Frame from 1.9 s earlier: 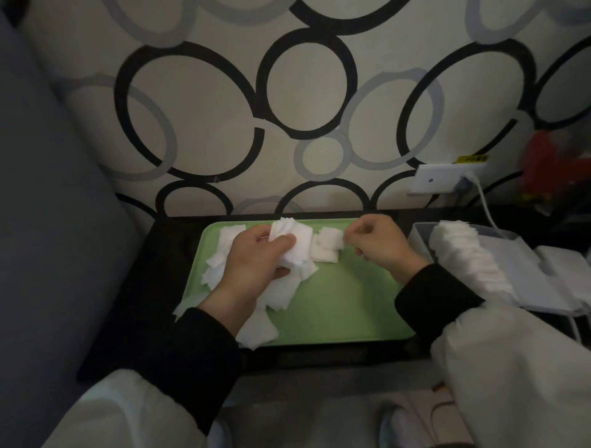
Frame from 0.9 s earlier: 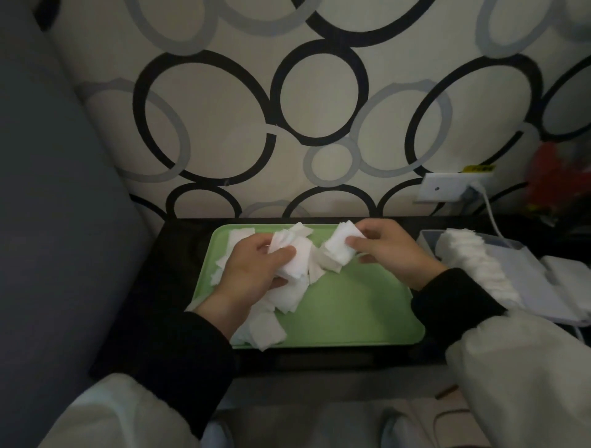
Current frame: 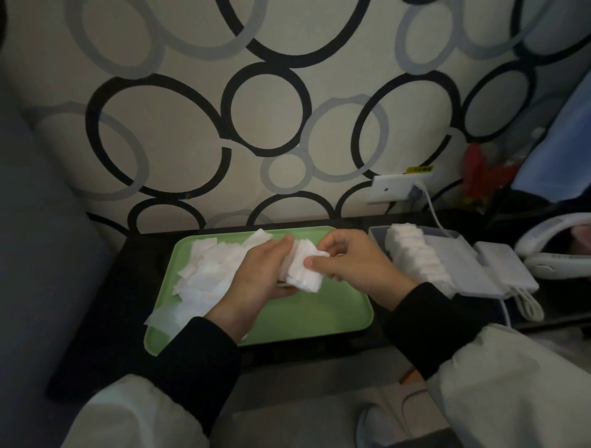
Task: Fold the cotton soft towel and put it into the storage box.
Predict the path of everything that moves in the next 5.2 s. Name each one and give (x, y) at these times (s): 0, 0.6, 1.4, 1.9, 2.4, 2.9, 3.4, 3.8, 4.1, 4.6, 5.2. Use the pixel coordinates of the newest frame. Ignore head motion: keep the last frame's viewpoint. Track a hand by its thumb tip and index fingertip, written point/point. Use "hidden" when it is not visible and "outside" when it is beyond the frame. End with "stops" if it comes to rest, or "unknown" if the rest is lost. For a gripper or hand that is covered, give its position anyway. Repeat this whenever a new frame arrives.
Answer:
stack of white cotton pads: (303, 265) (383, 269) (463, 237) (449, 264) (442, 258) (433, 269) (426, 276) (435, 279) (438, 281) hidden hidden
clear plastic storage box: (416, 262) (416, 262) (416, 262) (419, 268) (414, 268) (412, 267) (413, 270) (414, 271) (415, 272) (395, 277) (400, 278)
left hand: (295, 238)/(305, 247) (376, 276)/(364, 257) (422, 274)/(439, 271) (425, 266)/(412, 219) (419, 267)/(396, 210) (418, 257)/(393, 228) (423, 264)/(392, 230) (425, 274)/(386, 232) (415, 279)/(388, 237) (383, 288)/(368, 254) (381, 278)/(366, 252)
right hand: (304, 263)/(315, 257) (380, 274)/(377, 260) (461, 252)/(463, 231) (452, 281)/(454, 260) (441, 267)/(445, 249) (438, 272)/(429, 257) (443, 277)/(426, 267) (454, 273)/(436, 268) (464, 266)/(449, 261) (395, 293)/(381, 272) (381, 263)/(378, 259)

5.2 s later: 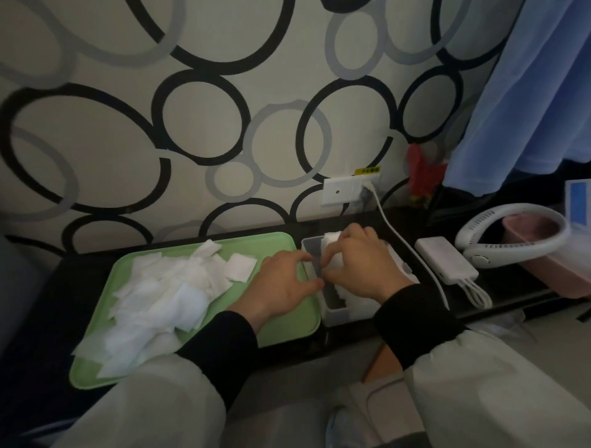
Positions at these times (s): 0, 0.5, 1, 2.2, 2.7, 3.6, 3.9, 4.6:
white folded cotton pads: (240, 267) (239, 267) (235, 274) (189, 254) (143, 262) (171, 264) (189, 273) (189, 268)
white folded cotton pad: (207, 250) (207, 250) (207, 250) hidden (205, 250) (185, 264) (194, 274) hidden
left hand: (322, 282)/(310, 256) (173, 273)/(176, 267) (151, 269)/(155, 265) (184, 257)/(182, 248) (131, 261)/(131, 248) (174, 277)/(170, 259) (162, 270)/(179, 265) (161, 254)/(175, 250)
right hand: (320, 267)/(319, 263) (246, 265)/(246, 251) (233, 277)/(236, 269) (213, 232)/(211, 232) (197, 248)/(215, 254) (171, 273)/(187, 262) (180, 280)/(197, 269) (192, 273)/(200, 258)

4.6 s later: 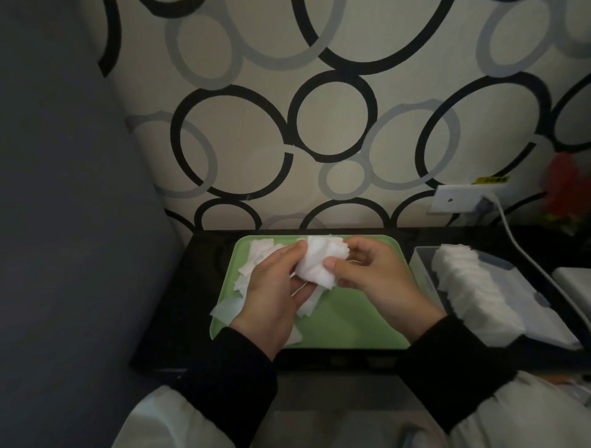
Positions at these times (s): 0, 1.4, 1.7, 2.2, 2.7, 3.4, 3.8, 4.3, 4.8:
white folded cotton pads: (320, 260) (323, 267) (325, 266) (323, 266) (309, 270) (214, 290) (236, 283) (265, 295) (298, 291)
white folded cotton pad: hidden hidden hidden hidden hidden (273, 326) (282, 318) (334, 285) (320, 299)
left hand: (304, 243)/(312, 241) (303, 248)/(303, 245) (328, 259)/(318, 248) (326, 262)/(311, 250) (313, 266)/(307, 257) (215, 278)/(220, 275) (235, 270)/(239, 266) (264, 282)/(266, 281) (305, 302)/(309, 292)
right hand: (326, 265)/(330, 252) (335, 267)/(333, 264) (327, 268)/(323, 261) (331, 261)/(325, 262) (312, 277)/(306, 260) (269, 344)/(284, 327) (285, 326)/(289, 323) (345, 282)/(332, 276) (326, 290)/(320, 279)

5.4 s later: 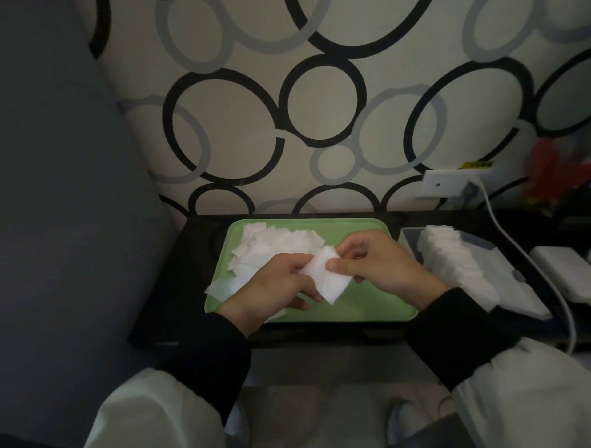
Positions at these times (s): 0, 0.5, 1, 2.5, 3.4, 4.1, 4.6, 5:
white folded cotton pads: (326, 273) (370, 260) (434, 208) (416, 243) (412, 245) stops
white folded cotton pads: hidden hidden hidden hidden (285, 271) (278, 256) (237, 258) (239, 258)
white folded cotton pad: hidden hidden (270, 308) (270, 308) (270, 308) (270, 308) (267, 306) (302, 300)
left hand: (318, 290)/(333, 273) (375, 266)/(366, 249) (423, 263)/(423, 256) (419, 265)/(421, 259) (263, 258)/(270, 252) (281, 254)/(277, 249) (240, 251)/(237, 249) (241, 252)/(241, 249)
right hand: (326, 264)/(331, 260) (372, 269)/(368, 241) (437, 217)/(436, 204) (422, 227)/(416, 227) (289, 271)/(293, 257) (296, 246)/(295, 258) (266, 312)/(285, 310) (306, 299)/(300, 298)

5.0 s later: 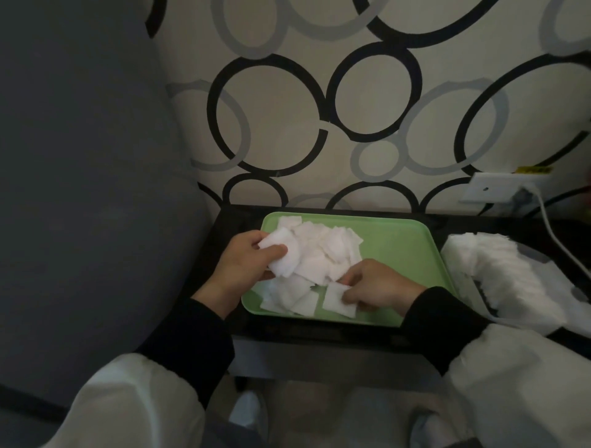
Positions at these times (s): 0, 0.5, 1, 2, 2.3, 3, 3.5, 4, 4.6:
white folded cotton pads: (281, 251) (315, 254) (338, 255) (347, 266) (346, 262) (349, 260) (345, 248) (328, 233) (329, 240)
white folded cotton pad: (340, 299) (346, 255) (343, 271) (345, 267) (344, 264) (346, 263) (347, 261) (355, 247) (354, 247)
left hand: (283, 245)/(283, 242) (324, 252)/(324, 247) (334, 255)/(346, 257) (336, 265)/(334, 251) (338, 254)/(332, 245) (337, 247)/(331, 244) (332, 240)/(325, 238) (315, 226)/(312, 224) (326, 247)/(332, 238)
right hand: (345, 299)/(339, 297) (349, 258)/(344, 250) (348, 276)/(355, 260) (350, 265)/(351, 260) (351, 258)/(348, 257) (356, 270)/(347, 258) (349, 272)/(342, 247) (357, 268)/(347, 242) (359, 246)/(348, 250)

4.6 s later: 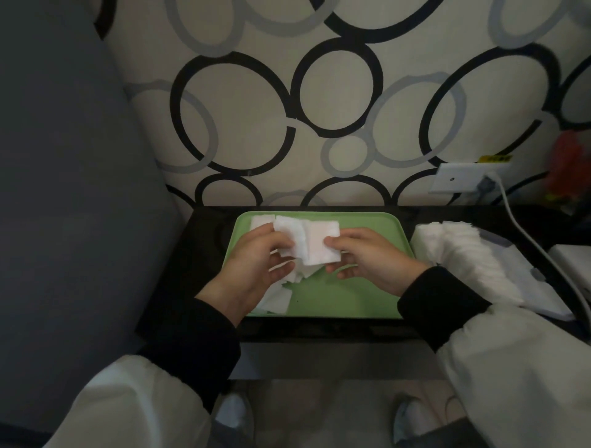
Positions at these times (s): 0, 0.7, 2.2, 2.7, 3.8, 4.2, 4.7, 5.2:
white folded cotton pads: (292, 236) (329, 240) (429, 237) (432, 241) stops
white folded cotton pad: hidden hidden hidden hidden (283, 264) (285, 261) (314, 253) (303, 254)
thin white cotton pad: hidden hidden hidden hidden (257, 268) (258, 269) (265, 268) (276, 254)
left hand: (293, 243)/(297, 234) (327, 245)/(321, 238) (451, 276)/(446, 263) (449, 272)/(444, 261) (257, 278)/(261, 252) (257, 281)/(258, 255) (259, 267)/(262, 248) (286, 252)/(283, 230)
right hand: (326, 240)/(316, 246) (340, 246)/(328, 245) (440, 242)/(429, 240) (443, 234)/(434, 233) (288, 261)/(299, 258) (288, 266)/(293, 247) (320, 250)/(315, 250) (308, 254)/(302, 235)

